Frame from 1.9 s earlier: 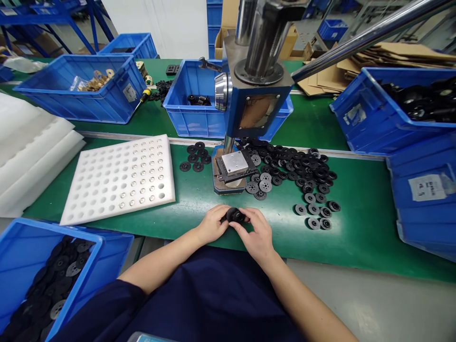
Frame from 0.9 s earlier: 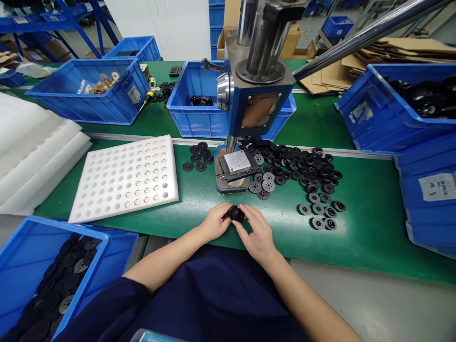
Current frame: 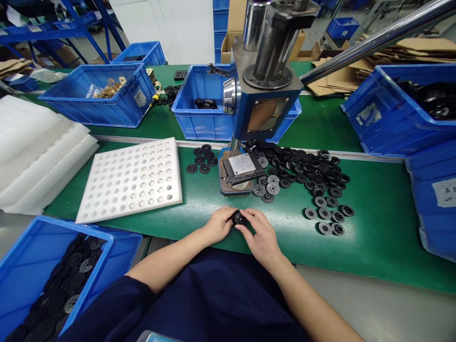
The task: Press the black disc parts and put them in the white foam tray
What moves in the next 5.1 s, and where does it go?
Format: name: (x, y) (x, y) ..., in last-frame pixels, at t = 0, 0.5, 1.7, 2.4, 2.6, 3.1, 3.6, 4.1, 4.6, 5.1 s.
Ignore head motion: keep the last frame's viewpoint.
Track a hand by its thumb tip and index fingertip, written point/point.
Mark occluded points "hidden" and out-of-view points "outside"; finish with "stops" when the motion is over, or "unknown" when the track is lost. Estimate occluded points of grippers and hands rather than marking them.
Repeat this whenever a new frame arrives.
black disc assembly with metal shaft: (237, 218) (240, 217) (237, 221) (238, 221) (238, 219) (241, 218) (240, 216) (247, 223) (244, 219) (242, 219)
left hand: (233, 218)/(242, 214) (238, 221)/(242, 218) (236, 221)/(246, 216) (235, 220)/(245, 220) (237, 220)/(244, 220) (241, 223)/(241, 221) (246, 224)/(237, 222) (246, 229)/(245, 221) (241, 222)/(243, 219) (238, 220)/(239, 222)
right hand: (239, 224)/(237, 209) (245, 222)/(242, 209) (238, 228)/(239, 212) (239, 226)/(237, 211) (239, 225)/(238, 210) (244, 223)/(242, 208) (264, 218)/(257, 214) (273, 214)/(257, 214) (249, 224)/(247, 212) (244, 222)/(244, 212)

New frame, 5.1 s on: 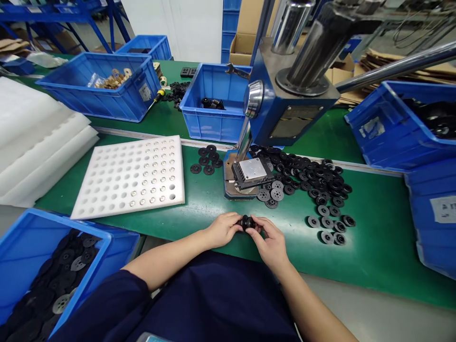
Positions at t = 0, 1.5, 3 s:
black disc assembly with metal shaft: (246, 223) (240, 221) (249, 154)
left hand: (241, 224)/(242, 226) (238, 223)/(246, 217) (260, 163)/(252, 154)
right hand: (249, 226)/(248, 216) (261, 226)/(258, 219) (261, 225)/(257, 219)

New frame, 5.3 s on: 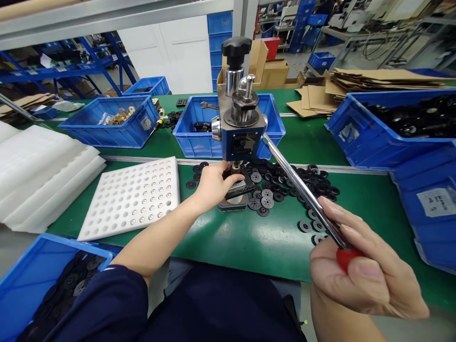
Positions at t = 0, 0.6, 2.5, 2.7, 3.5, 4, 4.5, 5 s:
black disc assembly with metal shaft: (234, 174) (233, 174) (238, 217) (240, 228) (238, 237) (239, 240) (229, 231) hidden
steel press lever with red knob: (306, 197) (297, 196) (310, 94) stops
left hand: (240, 175)/(238, 173) (240, 175)/(235, 174) (244, 218)/(238, 211) (244, 234)/(242, 225) (239, 238)/(243, 234) (236, 235)/(241, 235) (231, 232)/(230, 228) (69, 255)/(79, 256)
right hand: (369, 260)/(362, 235) (344, 256)/(320, 226) unknown

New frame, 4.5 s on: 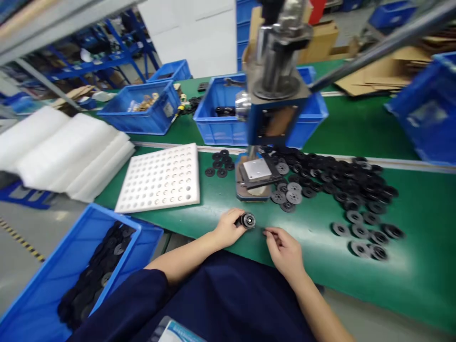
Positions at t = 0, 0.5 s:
left hand: (248, 223)/(247, 219) (108, 224)/(115, 226)

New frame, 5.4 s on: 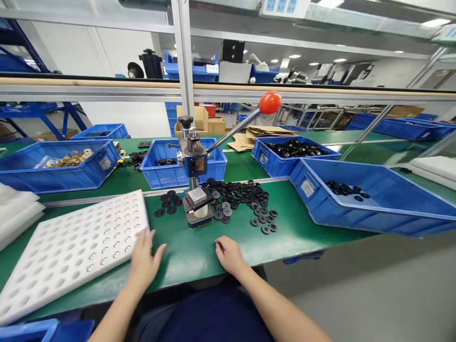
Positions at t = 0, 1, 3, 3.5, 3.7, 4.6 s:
small metal shaft: hidden hidden (129, 248) (206, 244) stops
flat black disc: hidden hidden hidden (239, 213) (220, 235) (211, 237)
left hand: (165, 247)/(163, 231) (177, 240)/(176, 239) (122, 240)/(113, 247) (212, 245)/(208, 241) (212, 247)/(211, 244) (211, 245)/(212, 244)
right hand: (219, 243)/(213, 244) (221, 241)/(224, 238) (231, 219)/(226, 211) (238, 215)/(233, 211) (220, 233)/(218, 234) (213, 251)/(211, 231)

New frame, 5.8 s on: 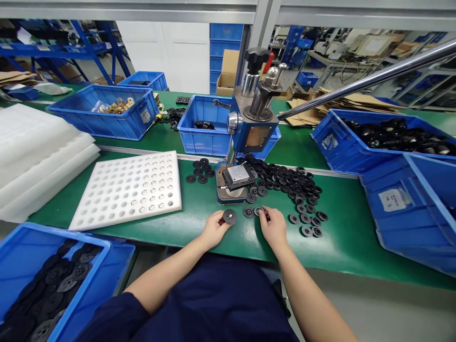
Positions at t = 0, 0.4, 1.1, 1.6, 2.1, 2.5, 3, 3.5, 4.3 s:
black disc with raised hub: (260, 212) (258, 214) (259, 217) (248, 215) (253, 219) (261, 216) (240, 221) (237, 222) (239, 218)
left hand: (233, 222)/(231, 223) (233, 220)/(231, 221) (236, 226)/(236, 228) (230, 219)/(225, 216) (233, 219)/(228, 221) (240, 221)/(237, 224) (238, 224)/(243, 222) (236, 222)/(242, 222) (236, 221)/(239, 219)
right hand: (261, 210)/(262, 206) (252, 214)/(259, 207) (253, 215)/(259, 210) (244, 215)/(249, 213) (249, 220)/(252, 213) (256, 217)/(259, 212) (237, 226)/(240, 213) (235, 224)/(236, 215) (236, 220)/(237, 209)

